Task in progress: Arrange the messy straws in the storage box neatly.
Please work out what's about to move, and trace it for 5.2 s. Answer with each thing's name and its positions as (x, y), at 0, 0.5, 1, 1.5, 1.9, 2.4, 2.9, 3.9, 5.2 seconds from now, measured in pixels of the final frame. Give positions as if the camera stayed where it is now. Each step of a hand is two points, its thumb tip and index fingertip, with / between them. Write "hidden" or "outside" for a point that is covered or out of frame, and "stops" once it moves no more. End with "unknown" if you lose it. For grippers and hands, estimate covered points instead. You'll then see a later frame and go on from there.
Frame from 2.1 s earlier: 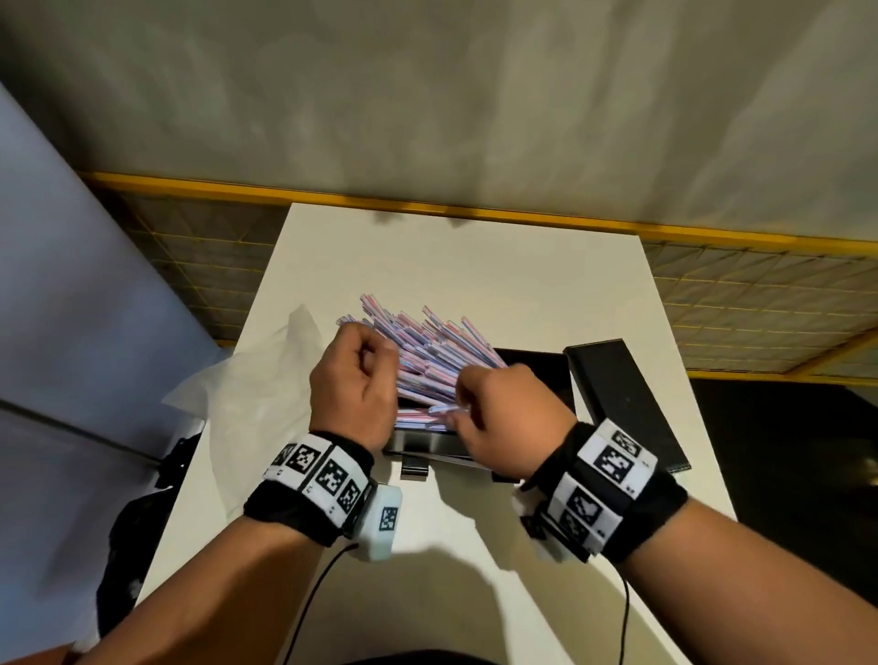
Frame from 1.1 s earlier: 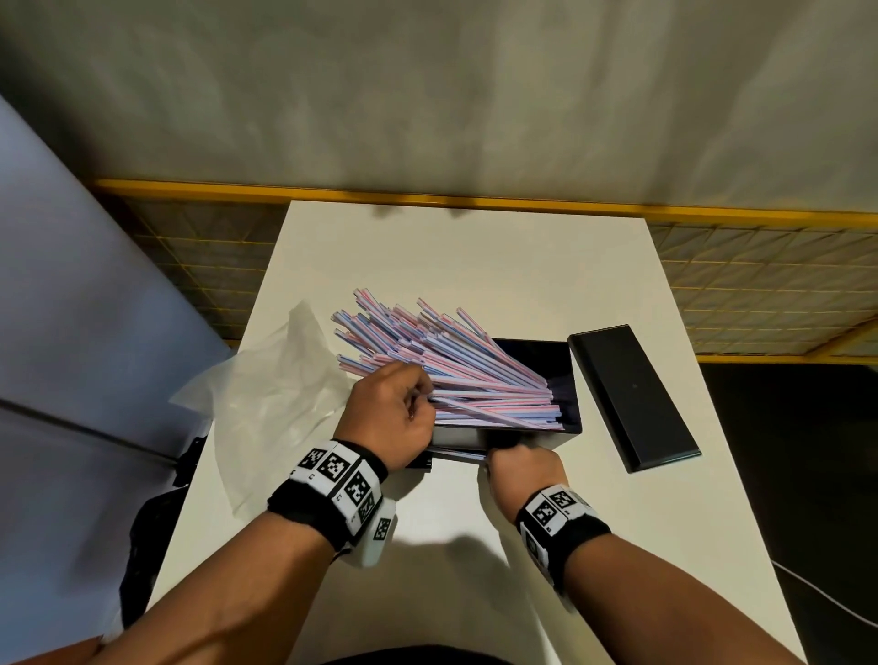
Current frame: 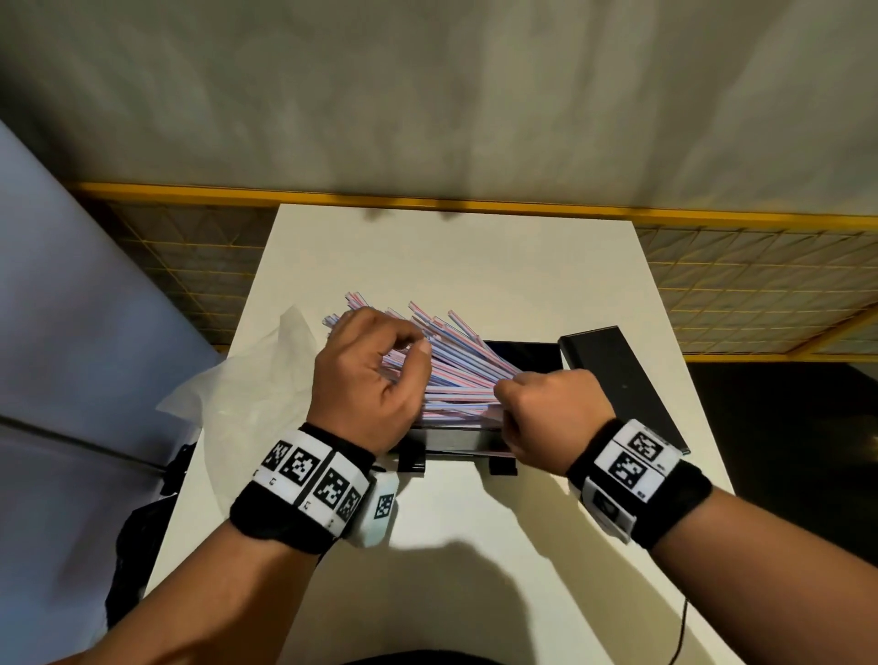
bunch of pink and blue striped straws: (442, 367) (437, 367) (439, 365) (436, 368) (436, 369) (420, 365) (420, 363) (427, 359) (427, 360)
left hand: (412, 339)/(417, 340) (462, 427)/(458, 428) (453, 430)/(453, 436) (436, 403)/(433, 412) (406, 378)/(414, 382) (354, 363)/(335, 374) (359, 345)/(350, 350) (401, 378)/(375, 389) (368, 341)/(359, 354)
right hand: (528, 441)/(529, 425) (505, 502)/(511, 492) (511, 459)/(519, 481) (506, 474)/(515, 473) (481, 470)/(474, 468) (506, 413)/(513, 420) (436, 445)/(468, 419) (442, 448)/(473, 401) (418, 448)/(442, 396)

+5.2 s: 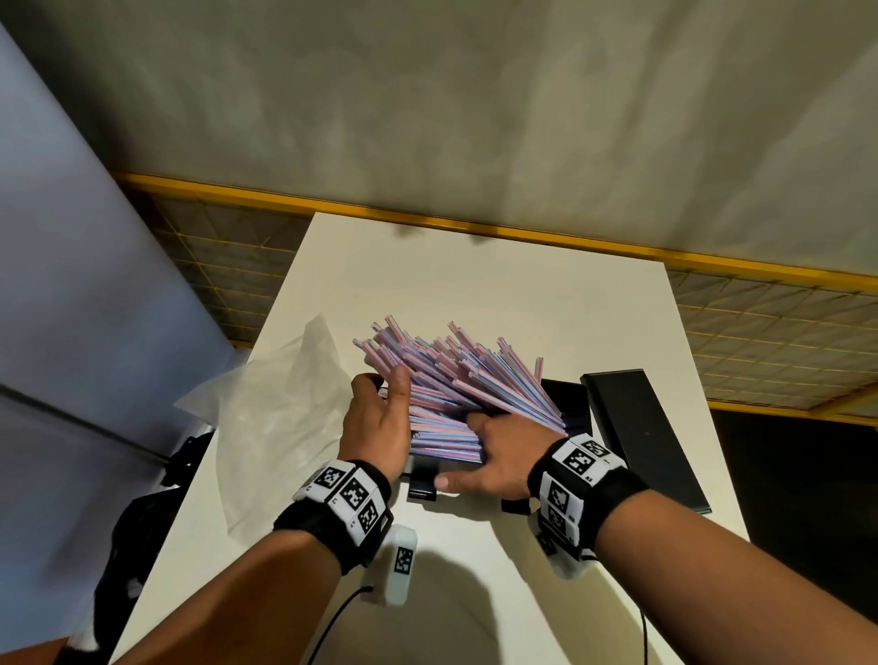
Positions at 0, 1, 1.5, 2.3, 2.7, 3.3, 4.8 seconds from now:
left hand: (397, 365)/(384, 375) (454, 416)/(434, 417) (439, 411)/(384, 400) (411, 375)/(409, 394) (418, 375)/(421, 403) (372, 356)/(381, 390) (434, 398)/(406, 395)
right hand: (436, 480)/(462, 425) (449, 499)/(471, 450) (462, 482)/(500, 458) (449, 442)/(463, 409) (457, 431)/(460, 421) (430, 439)/(453, 426) (455, 436)/(455, 438)

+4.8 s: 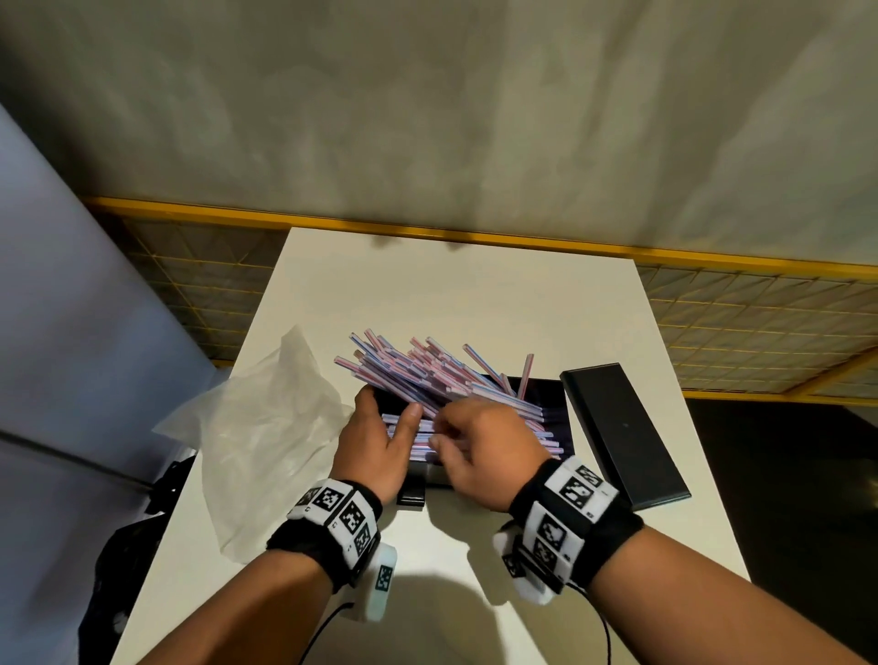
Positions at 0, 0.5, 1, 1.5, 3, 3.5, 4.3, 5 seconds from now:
bunch of pink and blue striped straws: (436, 395) (439, 403) (434, 403) (434, 405) (431, 403) (430, 405) (455, 415) (433, 406)
left hand: (415, 403)/(387, 402) (388, 396)/(387, 396) (349, 369)/(361, 370) (394, 386)/(369, 393) (371, 360)/(360, 368) (362, 342)/(360, 364) (397, 351)/(365, 311) (351, 344)/(350, 338)
right hand: (436, 439)/(437, 441) (493, 424)/(493, 395) (485, 447)/(476, 428) (455, 446)/(480, 436) (437, 443)/(463, 435) (430, 429)/(460, 414) (558, 382)/(563, 384) (437, 431)/(451, 406)

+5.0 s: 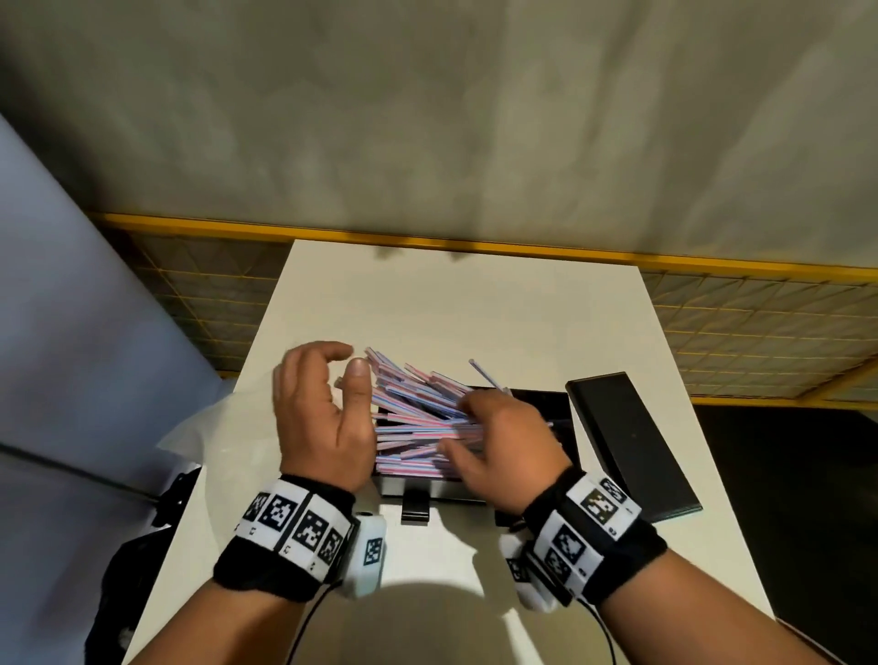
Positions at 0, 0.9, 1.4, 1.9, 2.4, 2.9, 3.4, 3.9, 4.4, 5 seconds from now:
bunch of pink and blue striped straws: (436, 422) (429, 423) (438, 426) (437, 426) (443, 427) (435, 429) (437, 430) (448, 429) (468, 440) (445, 432)
left hand: (353, 362)/(353, 354) (382, 365)/(372, 399) (350, 391)/(363, 408) (368, 386)/(361, 398) (375, 382)/(375, 378) (374, 405)/(375, 410) (376, 384)/(372, 380) (374, 391)/(363, 376) (481, 386)/(473, 334) (410, 392)/(415, 396)
right hand: (441, 447)/(455, 421) (423, 461)/(432, 417) (420, 448)/(422, 412) (429, 458)/(413, 419) (467, 450)/(489, 431) (441, 448)/(454, 420) (421, 450)/(429, 416) (396, 457)/(404, 419) (511, 420)/(522, 408) (463, 405)/(461, 402)

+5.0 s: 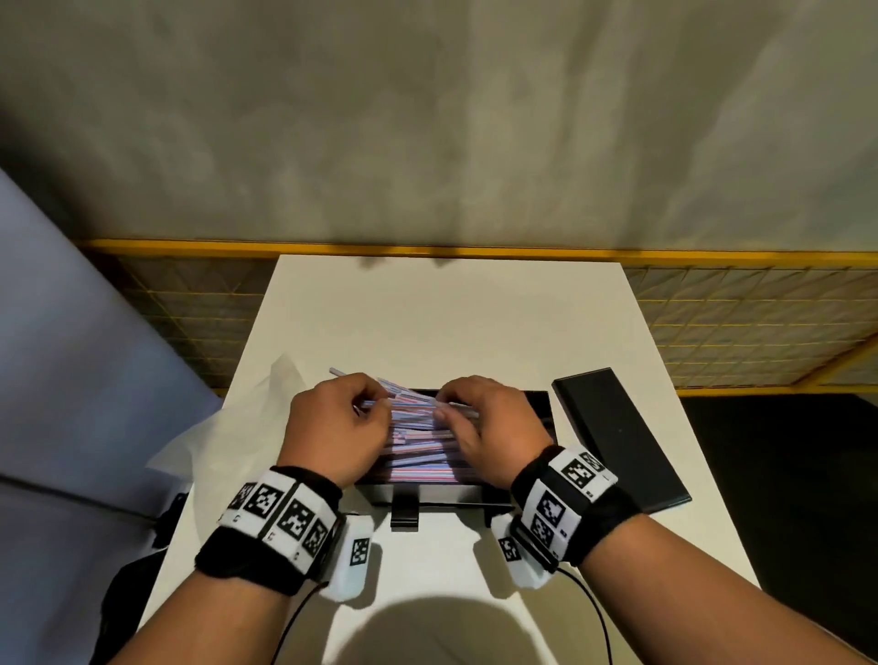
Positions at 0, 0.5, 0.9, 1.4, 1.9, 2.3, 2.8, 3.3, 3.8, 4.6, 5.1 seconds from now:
left hand: (386, 398)/(391, 402) (362, 389)/(356, 413) (355, 389)/(353, 419) (358, 392)/(350, 417) (365, 397)/(359, 420) (374, 404)/(370, 412) (349, 400)/(361, 412) (359, 412)/(357, 441) (351, 387)/(335, 398) (358, 384)/(358, 378) (356, 317)/(352, 330)
right hand: (439, 408)/(439, 405) (396, 454)/(425, 421) (363, 478)/(401, 428) (367, 461)/(400, 421) (423, 428)/(434, 412) (477, 437)/(466, 411) (419, 401)/(402, 391) (402, 471)/(434, 430) (406, 470)/(446, 428) (433, 446)/(460, 405) (433, 432)/(450, 384)

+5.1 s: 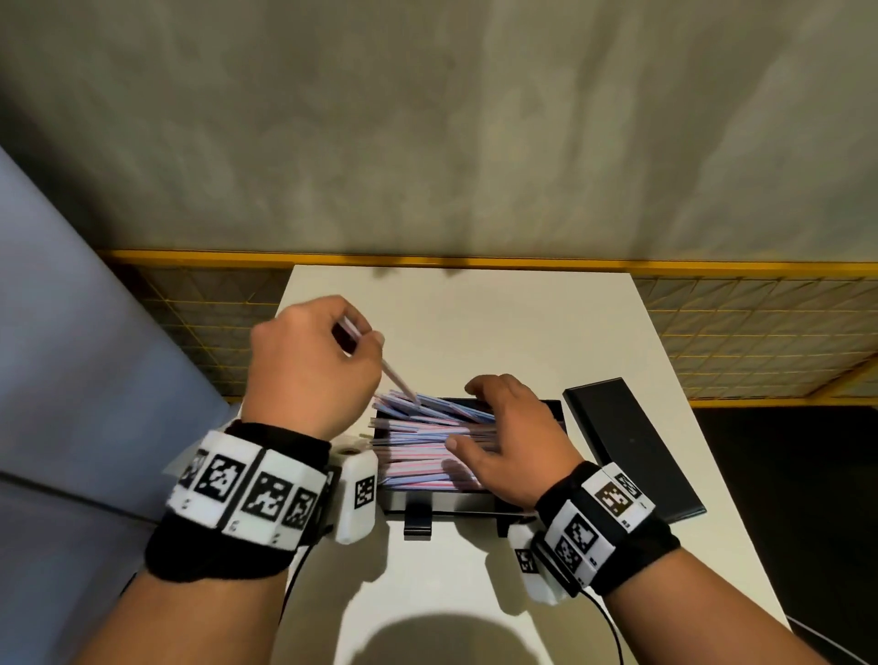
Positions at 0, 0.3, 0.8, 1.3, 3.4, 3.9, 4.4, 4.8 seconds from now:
bunch of pink and blue striped straws: (436, 447) (438, 446) (444, 443) (438, 445) hidden (458, 458) (440, 455) (429, 455)
left hand: (376, 327)/(372, 340) (421, 372)/(406, 375) (382, 374)/(387, 391) (390, 402)/(376, 391) unknown
right hand: (448, 440)/(464, 393) (458, 415)/(454, 386) (460, 454)/(479, 411) (420, 468)/(443, 414) (480, 497)/(453, 455) (467, 514)/(462, 441) (415, 511)/(436, 420) (387, 500)/(429, 438)

